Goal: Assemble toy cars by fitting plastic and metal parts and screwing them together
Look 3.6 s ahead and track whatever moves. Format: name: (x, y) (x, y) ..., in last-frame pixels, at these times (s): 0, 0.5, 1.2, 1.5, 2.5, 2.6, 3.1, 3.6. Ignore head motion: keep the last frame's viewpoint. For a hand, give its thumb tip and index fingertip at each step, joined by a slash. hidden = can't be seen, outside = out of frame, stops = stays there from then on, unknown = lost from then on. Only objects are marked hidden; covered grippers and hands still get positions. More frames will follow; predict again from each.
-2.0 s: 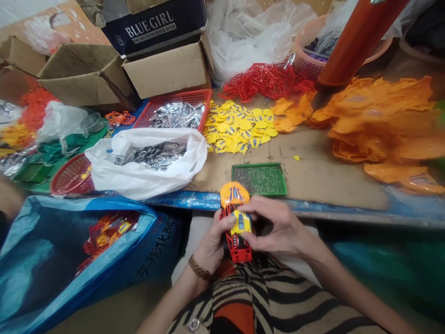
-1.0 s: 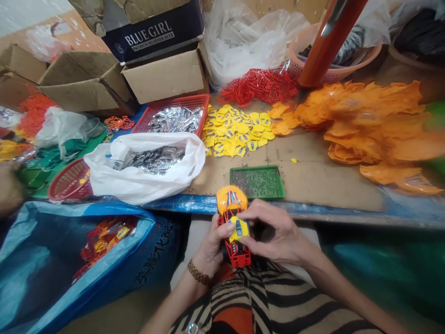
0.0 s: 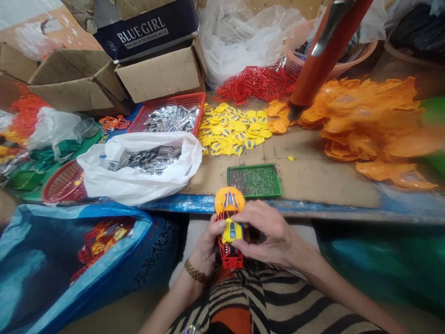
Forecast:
left hand: (228, 221)/(237, 212) (231, 231)/(236, 213) (230, 226)/(238, 217) (232, 230)/(235, 209) (233, 229)/(237, 212) (233, 229)/(237, 212) (232, 224)/(239, 219) (233, 232)/(236, 214)
right hand: (237, 236)/(232, 225) (239, 237)/(236, 226) (238, 237)/(233, 223) (243, 236)/(235, 224) (242, 239)/(237, 225) (242, 239)/(237, 224) (240, 236)/(235, 215) (243, 241)/(244, 197)

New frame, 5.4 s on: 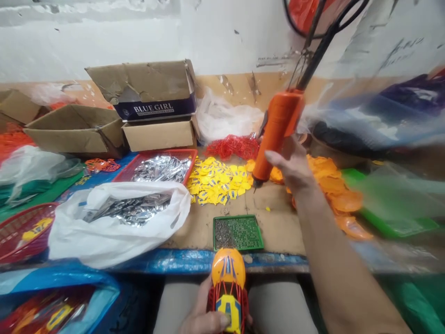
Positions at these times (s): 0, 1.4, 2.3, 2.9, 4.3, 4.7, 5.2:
red and orange toy car: (228, 295) (218, 275) (219, 274) (218, 275) (255, 288) (253, 280) (220, 278)
yellow plastic roof piece: (228, 312) (220, 276) (220, 275) (220, 276) hidden hidden (208, 276)
orange electric screwdriver: (277, 135) (290, 185) (288, 186) (287, 187) (312, 186) (317, 185) (317, 188)
left hand: (225, 321)/(229, 272) (221, 274)/(219, 257) (222, 276)/(221, 257) (222, 275)/(220, 257) (248, 314)/(255, 248) (248, 302)/(256, 244) (205, 276)/(235, 245)
right hand: (263, 154)/(268, 134) (256, 199)/(259, 191) (251, 201)/(255, 189) (251, 202)/(256, 191) (281, 197)/(285, 189) (281, 200)/(286, 181) (281, 201)/(289, 190)

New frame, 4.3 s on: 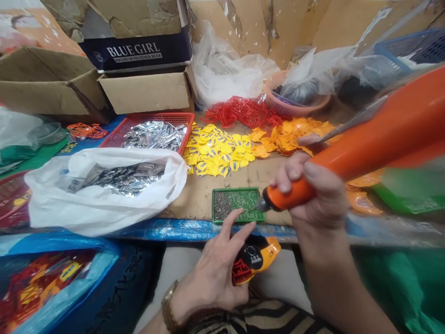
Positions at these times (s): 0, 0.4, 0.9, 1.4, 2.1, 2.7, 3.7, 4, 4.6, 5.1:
red and orange toy car: (252, 258) (251, 250) (217, 250) (215, 252) (219, 245) (221, 248) (225, 249) (228, 249) stops
yellow plastic roof piece: hidden hidden (204, 247) (202, 253) (205, 243) (208, 248) (216, 252) stops
orange electric screwdriver: (362, 148) (372, 146) (377, 149) (369, 147) (380, 138) (385, 136) (390, 132) (394, 131) (396, 130) (398, 130)
left hand: (244, 278)/(255, 221) (244, 268)/(256, 217) (200, 249)/(234, 218) (198, 255)/(237, 220) (203, 245)/(235, 219) (202, 249)/(238, 215) (210, 254)/(242, 235) (217, 257)/(244, 238) stops
right hand: (302, 166)/(308, 156) (303, 169)/(312, 145) (307, 170)/(319, 155) (296, 171)/(314, 137) (285, 170)/(301, 155) (282, 167)/(291, 156) (282, 169)/(294, 148) (278, 169)/(293, 144) (278, 168)/(292, 143) (277, 170)/(292, 149)

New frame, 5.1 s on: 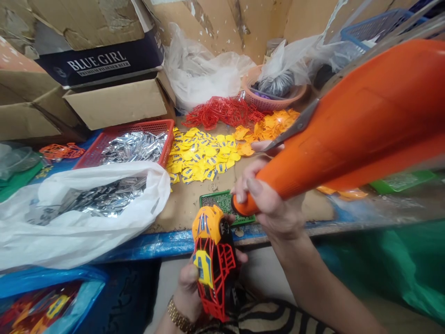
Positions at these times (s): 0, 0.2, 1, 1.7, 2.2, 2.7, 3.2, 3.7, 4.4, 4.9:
red and orange toy car: (214, 263) (212, 263) (214, 243) (217, 243) (217, 242) (215, 242) (209, 243) (210, 239) (212, 240) (210, 243)
yellow plastic roof piece: (204, 267) (203, 270) (215, 244) (222, 241) (223, 242) (221, 240) (213, 242) stops
orange electric screwdriver: (348, 128) (348, 129) (330, 192) hidden (331, 216) hidden (323, 147) (290, 153) (283, 158) (285, 156)
left hand: (198, 272)/(229, 244) (197, 272)/(229, 244) (217, 246)/(218, 225) (226, 240)/(213, 220) (227, 240)/(214, 222) (225, 242)/(215, 223) (215, 251)/(205, 221) (215, 243)/(206, 221) (216, 246)/(207, 223) (212, 248)/(205, 222)
right hand: (243, 179)/(257, 154) (244, 178)/(258, 161) (278, 198)/(297, 198) (259, 242)/(269, 221) (257, 226)/(261, 219) (267, 232)/(274, 189) (257, 178)/(269, 173) (239, 179)/(248, 177) (237, 180)/(246, 166) (240, 178)/(252, 163)

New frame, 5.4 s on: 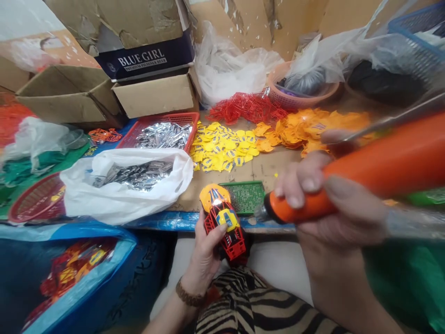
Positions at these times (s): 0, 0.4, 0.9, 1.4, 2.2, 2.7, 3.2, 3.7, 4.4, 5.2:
red and orange toy car: (223, 223) (223, 224) (224, 224) (224, 222) (208, 225) (212, 223) (218, 227) (220, 228) (222, 230) (223, 231)
yellow plastic roof piece: (227, 220) (228, 220) (228, 220) (228, 218) (206, 223) (212, 222) (220, 227) (224, 227) stops
orange electric screwdriver: (372, 172) (370, 172) (370, 175) (350, 157) (331, 141) (318, 146) (325, 144) (350, 177) (342, 191) (344, 189)
left hand: (226, 221)/(217, 204) (228, 223)/(219, 206) (229, 222)/(219, 206) (229, 219)/(222, 207) (199, 226)/(213, 202) (205, 225)/(220, 204) (212, 226)/(231, 213) unknown
right hand: (316, 177)/(333, 159) (299, 192)/(305, 188) (288, 195)/(295, 178) unknown

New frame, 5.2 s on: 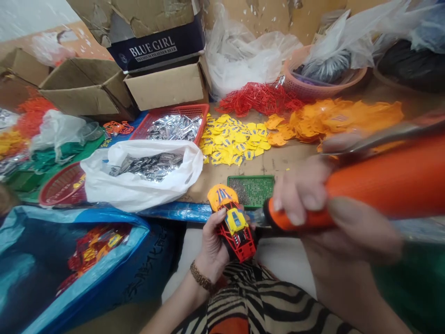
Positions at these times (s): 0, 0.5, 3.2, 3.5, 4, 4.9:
red and orange toy car: (232, 223) (227, 224) (194, 235) (184, 233) (189, 241) (217, 248)
yellow plastic roof piece: (236, 220) (230, 223) (201, 232) (192, 227) (191, 236) (229, 255)
orange electric screwdriver: (372, 184) (348, 170) (323, 90) stops
small chrome car part: hidden hidden (152, 168) (175, 184) (205, 203) (221, 204)
left hand: (226, 211)/(231, 207) (218, 215)/(234, 209) (181, 232)/(192, 222) (174, 227)/(187, 212) (177, 233)/(205, 221) (214, 261)/(211, 225)
right hand: (319, 201)/(340, 150) (284, 182)/(290, 183) (159, 175)/(160, 177) (171, 176)/(175, 181) (211, 197)/(211, 199) (233, 219)/(224, 213)

